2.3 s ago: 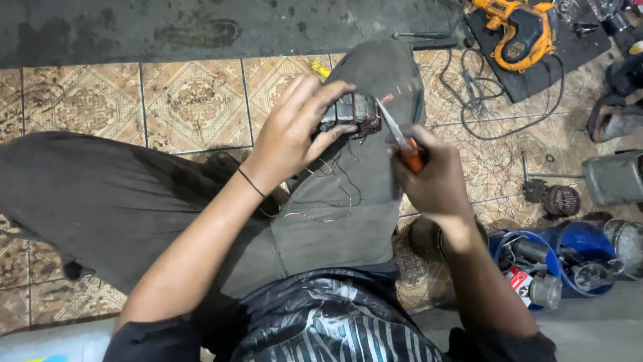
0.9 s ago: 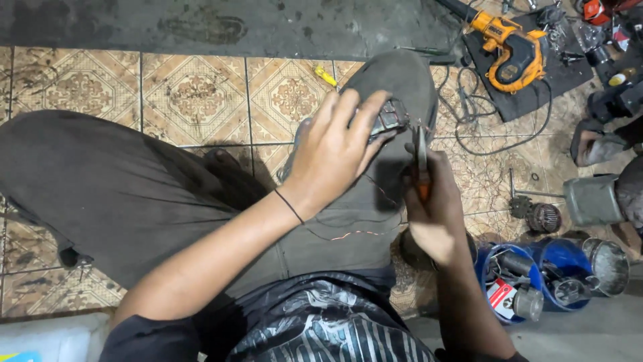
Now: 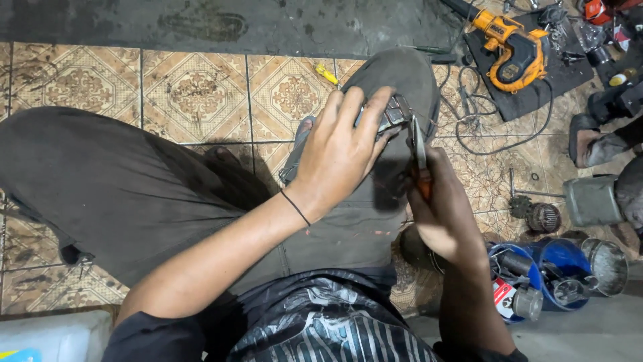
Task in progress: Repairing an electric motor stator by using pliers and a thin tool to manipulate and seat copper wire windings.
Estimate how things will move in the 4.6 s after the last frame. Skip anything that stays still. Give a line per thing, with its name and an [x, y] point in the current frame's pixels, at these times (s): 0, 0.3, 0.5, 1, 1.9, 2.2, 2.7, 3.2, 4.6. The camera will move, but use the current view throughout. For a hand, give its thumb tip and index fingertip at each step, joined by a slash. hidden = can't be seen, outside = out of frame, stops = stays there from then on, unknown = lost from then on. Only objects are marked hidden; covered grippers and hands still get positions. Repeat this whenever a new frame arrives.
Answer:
motor stator with copper windings: [388, 115] [390, 117] [390, 116] [371, 107] [380, 122] [381, 123] [379, 124] [377, 120] [369, 113]
orange-handled needle-nose pliers: [421, 164] [423, 158] [422, 155] [417, 179] [429, 143] [431, 144] [424, 142] [424, 149] [428, 161]
left hand: [387, 130]/[385, 89] [387, 134]/[390, 91] [387, 131]/[387, 92] [379, 114]/[374, 72] [381, 134]/[385, 96] [383, 134]/[388, 98] [383, 135]/[386, 98] [375, 136]/[385, 94] [373, 126]/[376, 83]
right hand: [413, 185]/[409, 158] [414, 180]/[412, 143] [401, 166]/[409, 160] [391, 185]/[407, 159] [428, 166]/[417, 140] [427, 170]/[422, 149] [408, 162]/[409, 155] [402, 169]/[414, 149] [420, 194]/[416, 160]

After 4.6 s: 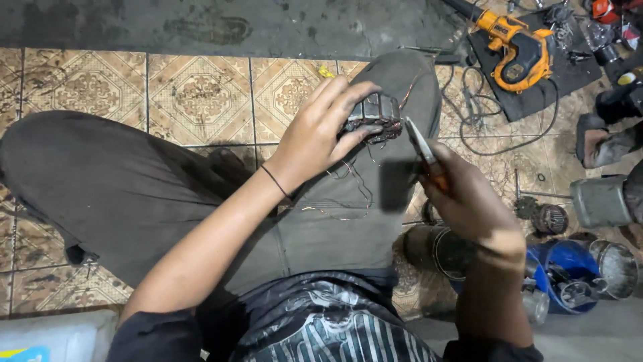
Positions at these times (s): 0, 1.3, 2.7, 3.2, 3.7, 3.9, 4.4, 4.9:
motor stator with copper windings: [370, 115] [379, 117] [380, 110] [383, 115] [383, 119] [386, 120] [379, 126] [362, 109]
orange-handled needle-nose pliers: [430, 162] [450, 185] [478, 175] [438, 161] [450, 133] [434, 102] [482, 194] [519, 189]
left hand: [374, 127]/[376, 85] [382, 128]/[384, 89] [382, 122]/[376, 83] [384, 129]/[381, 89] [386, 132]/[384, 91] [386, 138]/[385, 94] [381, 138]/[380, 95] [370, 118]/[366, 79]
right hand: [422, 195]/[417, 161] [425, 196]/[435, 187] [487, 173]/[478, 179] [436, 181]/[438, 182] [439, 148]/[437, 138] [433, 124]/[430, 118] [467, 197]/[471, 199] [482, 172]/[507, 186]

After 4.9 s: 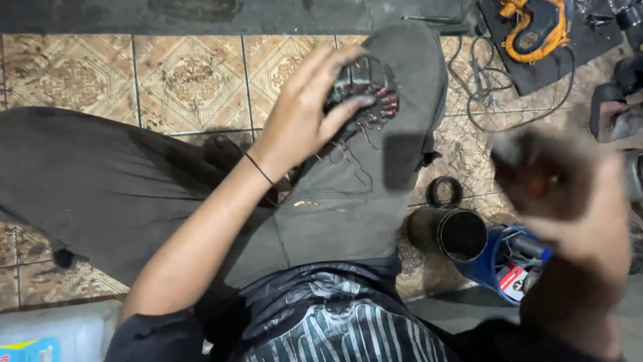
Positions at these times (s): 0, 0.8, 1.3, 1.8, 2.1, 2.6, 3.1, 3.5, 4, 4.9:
motor stator with copper windings: [360, 93] [366, 95] [386, 105] [391, 109] [390, 104] [396, 107] [360, 93] [381, 92] [383, 99] [391, 109]
orange-handled needle-nose pliers: [535, 179] [564, 165] [415, 179] [416, 176] [428, 175] [415, 196] [431, 221] [513, 216] [447, 147] [434, 204]
left hand: [369, 102]/[363, 58] [375, 108]/[363, 57] [393, 120]/[385, 75] [378, 123]/[388, 82] [382, 124]/[390, 80] [399, 123]/[401, 84] [368, 86]/[358, 42] [384, 107]/[380, 62] [385, 115]/[385, 63] [398, 118]/[387, 82]
right hand: [493, 159]/[521, 176] [543, 189]/[543, 175] [397, 192]/[391, 165] [391, 183]/[391, 166] [404, 183]/[403, 161] [390, 201]/[397, 193] [416, 225]/[415, 219] [504, 238]/[499, 226] [441, 167]/[437, 169] [422, 213]/[415, 196]

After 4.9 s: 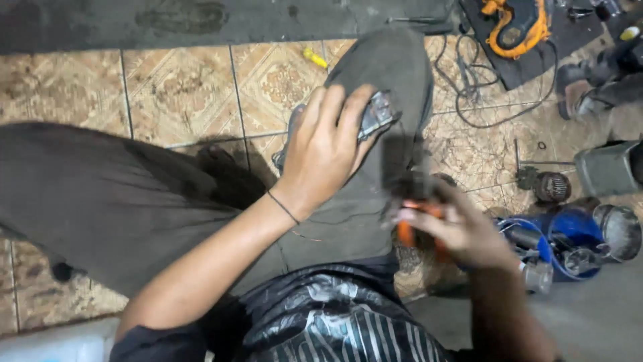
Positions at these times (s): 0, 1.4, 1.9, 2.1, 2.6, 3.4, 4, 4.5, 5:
motor stator with copper windings: [372, 115] [378, 128] [377, 135] [379, 136] [374, 122] [290, 31] outside [378, 88] [377, 89]
orange-handled needle-nose pliers: [422, 203] [399, 188] [416, 175] [417, 142] [434, 147] [379, 19] outside [437, 127] [416, 141]
left hand: [379, 123]/[365, 89] [382, 141]/[372, 107] [376, 150]/[373, 119] [377, 150]/[376, 120] [372, 145]/[371, 97] [319, 69]/outside [385, 17]/outside [396, 143]/[419, 47] [397, 136]/[409, 51]
right hand: [410, 213]/[403, 197] [379, 193]/[359, 189] [403, 162]/[398, 178] [399, 149]/[395, 160] [405, 155]/[410, 173] [354, 38]/[364, 48] outside [415, 137]/[411, 145] [400, 146]/[392, 122]

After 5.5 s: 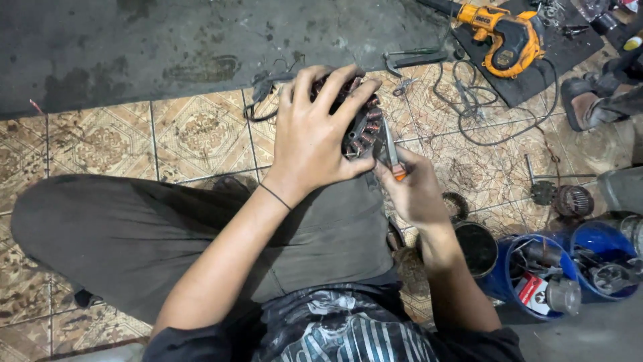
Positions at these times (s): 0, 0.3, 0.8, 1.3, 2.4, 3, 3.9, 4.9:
motor stator with copper windings: [344, 115] [353, 106] [349, 105] [335, 87] [341, 91] [344, 93] [341, 96] [340, 96]
orange-handled needle-nose pliers: [395, 161] [402, 149] [395, 172] [404, 136] [393, 161] [407, 135] [408, 135] [405, 125]
left hand: [382, 156]/[371, 81] [385, 152]/[377, 72] [379, 144]/[370, 71] [383, 117]/[359, 42] [390, 121]/[364, 54] [384, 129]/[363, 57] [379, 134]/[368, 60] [377, 137]/[367, 60]
right hand: [371, 164]/[370, 175] [383, 161]/[386, 170] [371, 177]/[382, 194] [386, 143]/[380, 150] [373, 164]/[376, 167] [382, 141]/[385, 151] [401, 153]/[398, 147] [397, 135]/[412, 132]

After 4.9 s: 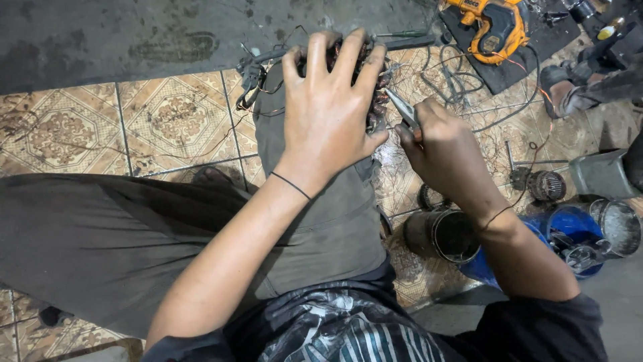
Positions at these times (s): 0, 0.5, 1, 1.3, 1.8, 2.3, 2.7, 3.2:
motor stator with copper windings: [344, 86] [347, 88] [342, 90] [344, 90] [354, 93] [354, 93] [359, 93] [365, 99]
orange-handled needle-nose pliers: [410, 118] [414, 122] [389, 143] [379, 131] [404, 130] [379, 141] [378, 125] [382, 131]
left hand: [382, 132]/[377, 46] [385, 128]/[376, 45] [380, 127]/[372, 46] [399, 126]/[372, 45] [390, 124]/[383, 49] [388, 121]/[383, 53] [388, 122]/[389, 53] [396, 132]/[393, 63]
right hand: [402, 129]/[418, 126] [401, 119]/[415, 142] [373, 154]/[377, 167] [360, 145]/[373, 151] [386, 135]/[379, 135] [368, 152]/[356, 114] [372, 140]/[363, 135] [369, 137]/[380, 148]

